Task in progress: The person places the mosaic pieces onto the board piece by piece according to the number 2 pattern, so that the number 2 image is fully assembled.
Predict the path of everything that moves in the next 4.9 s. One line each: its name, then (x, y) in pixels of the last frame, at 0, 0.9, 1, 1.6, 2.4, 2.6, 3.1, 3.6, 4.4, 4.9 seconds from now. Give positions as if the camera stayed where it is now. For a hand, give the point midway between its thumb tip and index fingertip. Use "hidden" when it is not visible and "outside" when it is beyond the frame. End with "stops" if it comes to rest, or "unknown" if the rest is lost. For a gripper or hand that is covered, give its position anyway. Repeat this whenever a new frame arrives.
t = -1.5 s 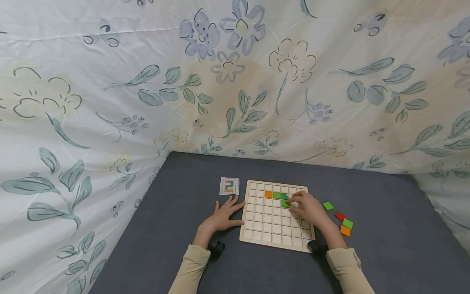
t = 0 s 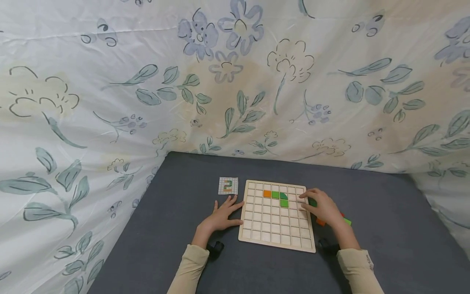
dark green quarter-circle tile: hidden (313, 203) (313, 204) (314, 205) (314, 204) (314, 203) (310, 202) (301, 205) (292, 209) (291, 210)
right hand: (303, 203) (313, 204) (314, 205) (315, 205) (315, 206) (315, 204) (311, 204) (301, 207) (292, 212) (291, 212)

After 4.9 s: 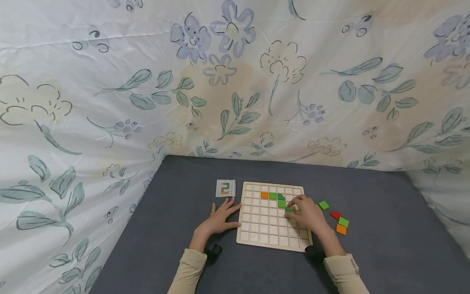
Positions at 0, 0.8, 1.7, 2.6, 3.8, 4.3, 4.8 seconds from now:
right hand: (288, 213) (291, 212) (289, 212) (287, 214) (291, 207) (310, 202) (322, 205)

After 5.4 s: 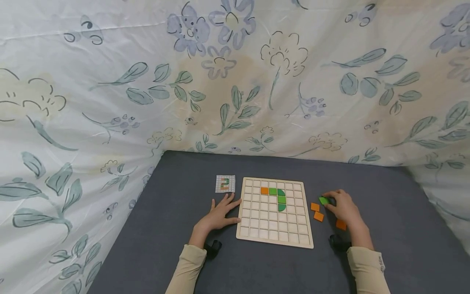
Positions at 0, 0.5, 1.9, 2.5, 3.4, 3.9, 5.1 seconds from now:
light green square tile: (324, 200) (323, 200) (303, 198) (289, 201) (275, 205) stops
right hand: (326, 202) (326, 202) (304, 199) (289, 202) (276, 207) stops

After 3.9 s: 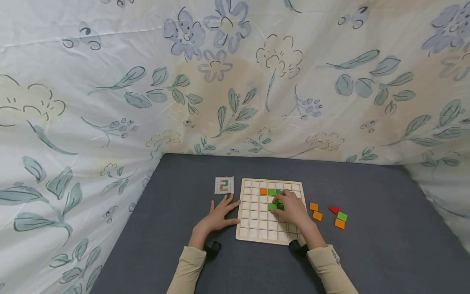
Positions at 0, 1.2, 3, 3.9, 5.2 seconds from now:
red quarter-circle tile: (334, 210) (334, 210) hidden (334, 210) (321, 204)
right hand: (273, 209) (273, 209) (310, 204) (333, 210) (327, 207)

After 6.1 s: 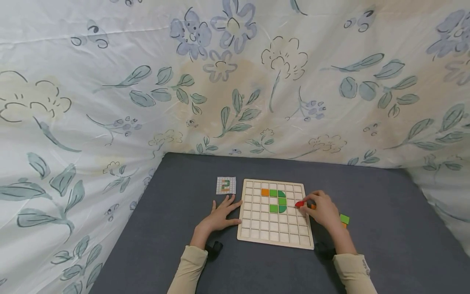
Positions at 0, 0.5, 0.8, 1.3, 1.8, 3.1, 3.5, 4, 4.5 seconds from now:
red quarter-circle tile: (300, 204) (291, 203) (284, 203) (276, 205) (268, 206) stops
right hand: (304, 206) (295, 205) (288, 205) (279, 208) (270, 208) (269, 210) (272, 210) (281, 209) (291, 209)

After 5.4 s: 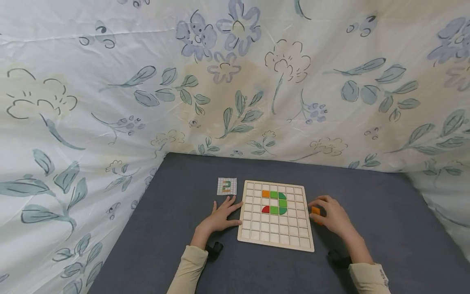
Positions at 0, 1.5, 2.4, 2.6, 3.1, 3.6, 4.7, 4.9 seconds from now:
light green square tile: (345, 221) (345, 221) (346, 219) (344, 216) (329, 208) (310, 203) (281, 204) (278, 206)
right hand: (312, 212) (348, 222) (352, 223) (350, 220) (335, 212) (316, 206) (285, 208) (282, 209)

